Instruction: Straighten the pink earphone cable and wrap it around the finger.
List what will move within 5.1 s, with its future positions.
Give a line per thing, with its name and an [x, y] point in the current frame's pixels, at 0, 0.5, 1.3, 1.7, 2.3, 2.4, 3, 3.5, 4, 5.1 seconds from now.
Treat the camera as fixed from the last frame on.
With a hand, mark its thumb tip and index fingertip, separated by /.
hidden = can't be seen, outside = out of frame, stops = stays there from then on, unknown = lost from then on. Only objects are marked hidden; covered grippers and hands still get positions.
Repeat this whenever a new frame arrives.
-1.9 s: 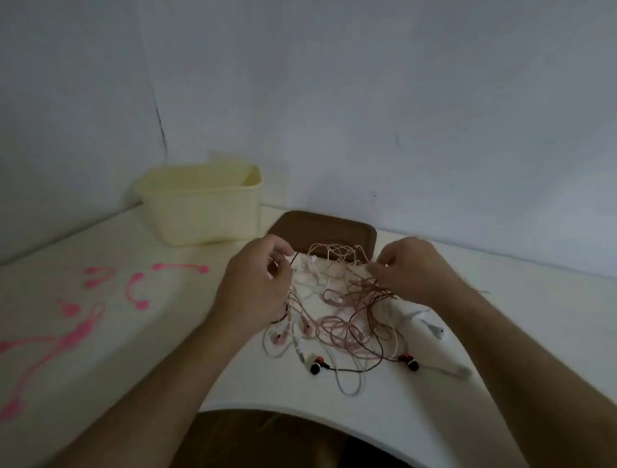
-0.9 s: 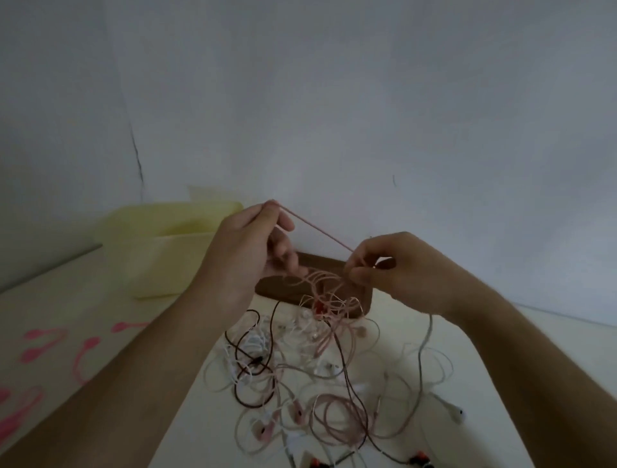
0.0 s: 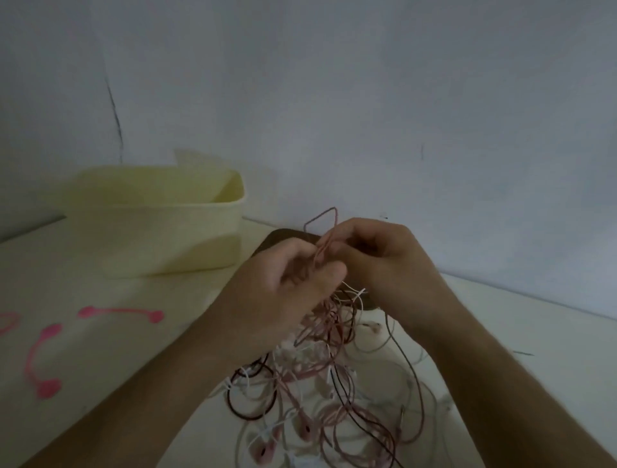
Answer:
pink earphone cable: [323, 249] [281, 265] [352, 230] [327, 244] [283, 257] [289, 266] [384, 340] [316, 256] [305, 254] [359, 233]
tangle of white and dark red earphones: [308, 367] [285, 381] [289, 384] [303, 387] stops
left hand: [335, 266]/[336, 268] [258, 247]/[275, 232] [247, 267]/[251, 268] [222, 249]/[232, 256] [236, 269]/[238, 288] [240, 271]/[241, 285] [289, 291]/[277, 219] [299, 326]/[333, 259] [278, 266]/[272, 298] [143, 240]/[140, 257]
right hand: [337, 252]/[327, 259] [283, 310]/[303, 313] [475, 200]/[456, 215] [481, 218]/[482, 214] [310, 288]/[296, 294] [347, 241]/[339, 248] [346, 241]/[322, 259] [292, 314]/[309, 345] [281, 344]/[289, 369] [556, 126]/[551, 162]

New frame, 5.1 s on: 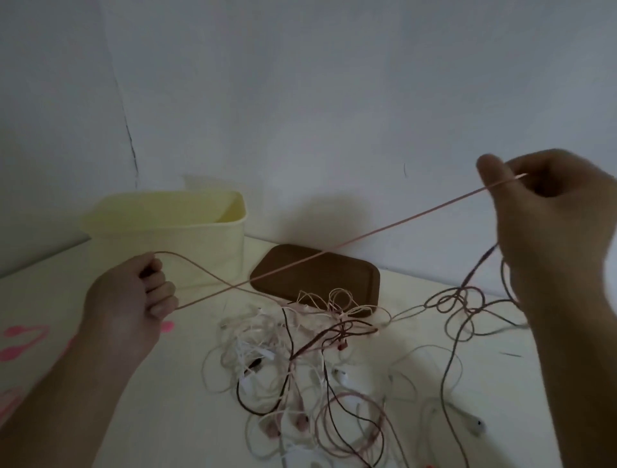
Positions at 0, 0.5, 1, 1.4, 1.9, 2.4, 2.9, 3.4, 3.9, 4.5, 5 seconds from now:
pink earphone cable: [342, 244] [363, 338] [301, 237] [302, 223] [303, 212] [315, 212] [283, 304] [316, 229] [261, 284] [330, 223] [282, 283]
tangle of white and dark red earphones: [294, 367] [294, 367] [294, 367] [308, 363] [304, 356] [302, 363] stops
left hand: [157, 257]/[155, 272] [247, 301]/[267, 241] [205, 249]/[210, 252] [165, 258]/[145, 266] [170, 251]/[156, 264] [159, 235]/[162, 264] [232, 271]/[216, 288] [229, 260]/[188, 289] [226, 256]/[234, 276] [229, 258]/[211, 295] [256, 273]/[262, 285]
right hand: [497, 149]/[499, 178] [325, 257]/[317, 262] [370, 233]/[362, 231] [427, 200]/[429, 220] [457, 174]/[424, 183] [465, 179]/[424, 187] [379, 322]/[361, 243] [407, 212]/[417, 229] [407, 262]/[398, 233] [436, 204]/[432, 205] [367, 277]/[352, 221]

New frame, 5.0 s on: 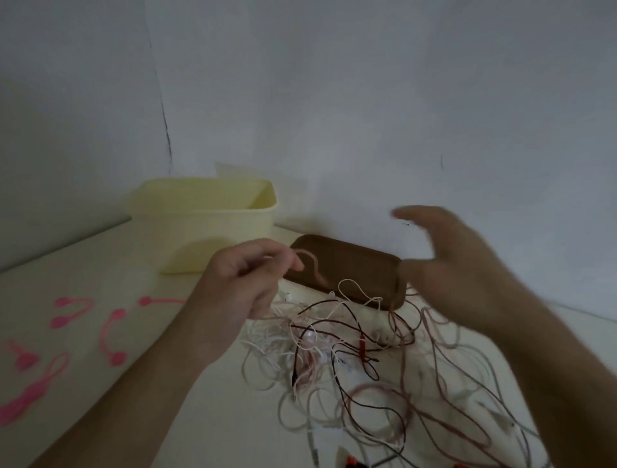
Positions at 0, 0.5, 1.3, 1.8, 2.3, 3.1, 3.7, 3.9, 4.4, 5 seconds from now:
pink earphone cable: [316, 270] [343, 233] [325, 291] [339, 279] [335, 276] [398, 352] [324, 251] [299, 229] [330, 295] [300, 277]
tangle of white and dark red earphones: [328, 352] [322, 351] [319, 364] [328, 358] [327, 358] [332, 358] [324, 359] [314, 352] stops
left hand: [291, 259]/[295, 271] [299, 266]/[300, 288] [313, 293]/[332, 279] [329, 315]/[328, 290] [309, 325]/[323, 320] [307, 300]/[324, 311] [284, 251]/[297, 265] [213, 230]/[211, 241] [231, 217]/[260, 210] [305, 256]/[331, 283]
right hand: [401, 269]/[388, 212] [394, 209]/[390, 244] [319, 291]/[317, 292] [367, 270]/[351, 280] [372, 266]/[349, 269] [354, 258]/[324, 257] [347, 265]/[329, 239] [402, 228]/[394, 241] [382, 230]/[364, 266] [317, 268]/[320, 298]

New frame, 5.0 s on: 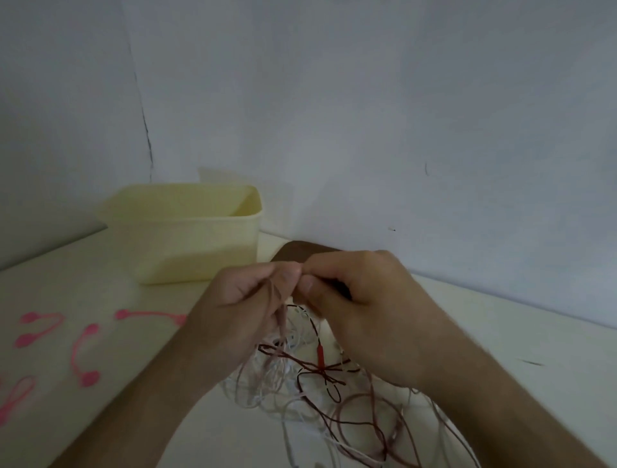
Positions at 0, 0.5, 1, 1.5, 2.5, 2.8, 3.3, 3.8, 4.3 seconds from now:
pink earphone cable: [284, 290] [289, 221] [235, 330] [287, 275] [317, 256] [309, 241] [290, 213] [272, 282] [255, 323]
left hand: [289, 267]/[316, 295] [170, 228]/[154, 264] [306, 290]/[253, 315] [275, 266]/[208, 273] [274, 262]/[285, 260] [252, 242]/[249, 272] [173, 223]/[153, 250] [262, 258]/[236, 283] [308, 296]/[275, 325]
right hand: [302, 280]/[306, 311] [426, 202]/[428, 236] [307, 291]/[309, 317] [336, 275]/[332, 283] [434, 188]/[441, 247] [390, 216]/[392, 245] [434, 200]/[424, 227] [321, 277]/[322, 303] [309, 291]/[311, 306]

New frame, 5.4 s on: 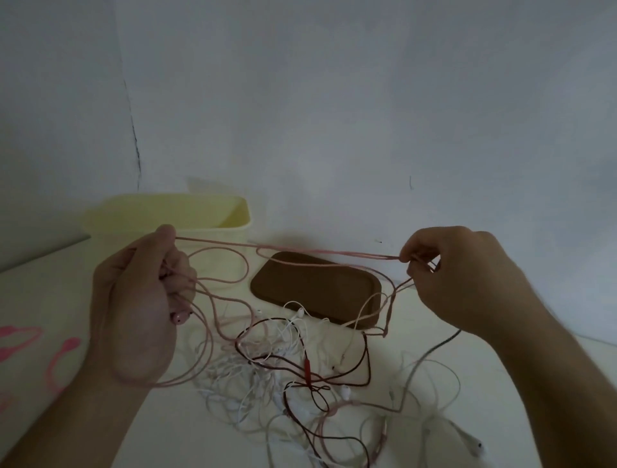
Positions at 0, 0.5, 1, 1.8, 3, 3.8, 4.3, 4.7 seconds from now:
pink earphone cable: [270, 249] [274, 262] [290, 234] [242, 312] [303, 244] [235, 286] [240, 274] [239, 261]
left hand: [170, 227]/[153, 277] [139, 226]/[127, 266] [137, 227]/[122, 265] [229, 258]/[197, 300] [134, 241]/[125, 274] [168, 236]/[147, 268] [163, 233]/[164, 266] [153, 232]/[172, 248]
right hand: [413, 262]/[397, 262] [457, 255]/[431, 262] [587, 190]/[574, 175] [277, 284]/[280, 312] [601, 237]/[597, 235] [408, 292]/[406, 266] [341, 291]/[335, 308] [385, 261]/[381, 279]

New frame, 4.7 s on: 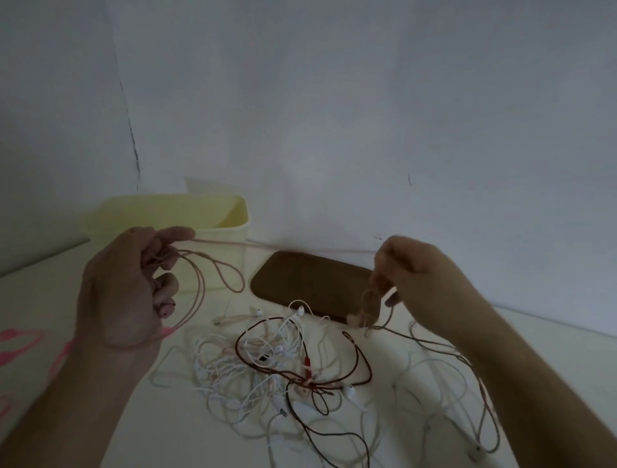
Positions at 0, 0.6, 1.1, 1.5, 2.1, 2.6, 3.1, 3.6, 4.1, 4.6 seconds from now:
pink earphone cable: [236, 261] [279, 287] [277, 302] [258, 254] [274, 232] [253, 249] [276, 277] [270, 272] [262, 261] [255, 254]
left hand: [150, 233]/[169, 248] [226, 255]/[217, 281] [275, 285]/[248, 331] [227, 249]/[243, 265] [185, 239]/[209, 241] [205, 243]/[228, 250] [252, 264]/[271, 274] [248, 258]/[267, 267] [234, 257]/[253, 265] [217, 252]/[235, 265]
right hand: [384, 258]/[380, 276] [374, 239]/[369, 256] [312, 295]/[299, 300] [394, 243]/[391, 255] [472, 235]/[477, 238] [447, 257]/[447, 277] [376, 294]/[353, 299] [274, 327]/[313, 346] [334, 283]/[331, 304] [375, 242]/[383, 269]

